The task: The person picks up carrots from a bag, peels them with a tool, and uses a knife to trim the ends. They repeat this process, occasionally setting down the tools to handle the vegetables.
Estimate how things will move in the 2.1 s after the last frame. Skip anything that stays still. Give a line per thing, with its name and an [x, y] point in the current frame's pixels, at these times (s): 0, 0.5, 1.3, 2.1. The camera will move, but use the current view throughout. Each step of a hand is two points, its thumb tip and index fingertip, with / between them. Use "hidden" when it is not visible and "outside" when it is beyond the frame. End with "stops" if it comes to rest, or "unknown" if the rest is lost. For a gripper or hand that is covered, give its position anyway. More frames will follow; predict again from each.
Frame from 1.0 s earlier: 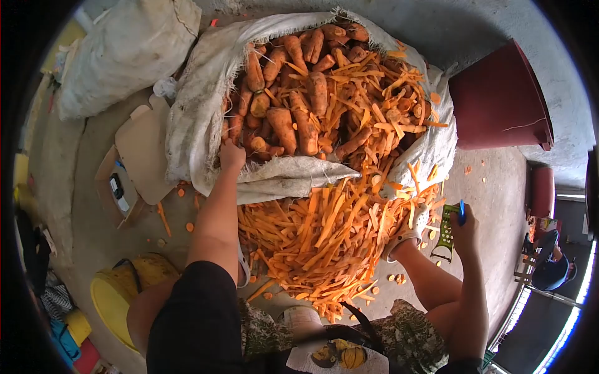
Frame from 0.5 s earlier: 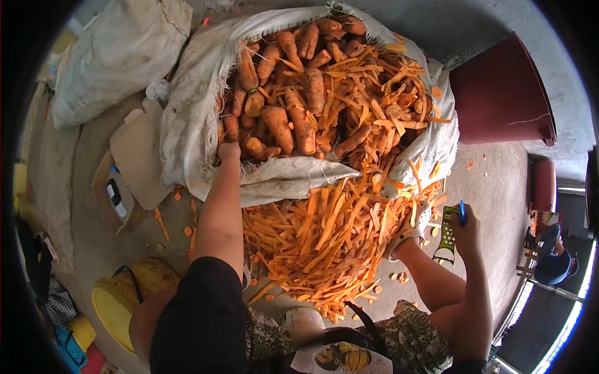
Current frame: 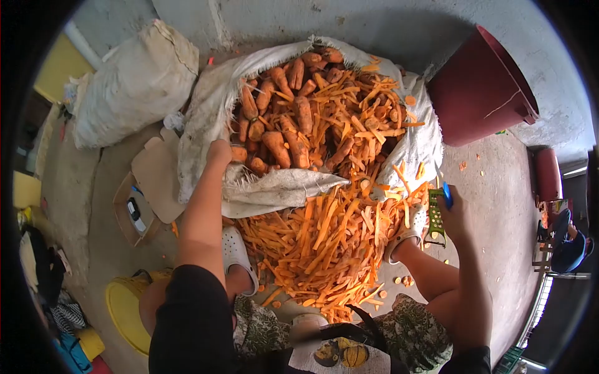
large orange carrot: [236, 153] [224, 128] [375, 279] [372, 281]
green vegetable peeler: [436, 215] [439, 225] [411, 257] [426, 219]
blue-handled knife: [446, 191] [444, 189] [470, 207] [474, 199]
left hand: [225, 145]/[223, 148] outside [381, 260]/[406, 261] [377, 256]/[391, 263]
right hand: [441, 197]/[443, 190] [446, 208]/[452, 194] [437, 224]/[424, 225] [456, 195]/[443, 200]

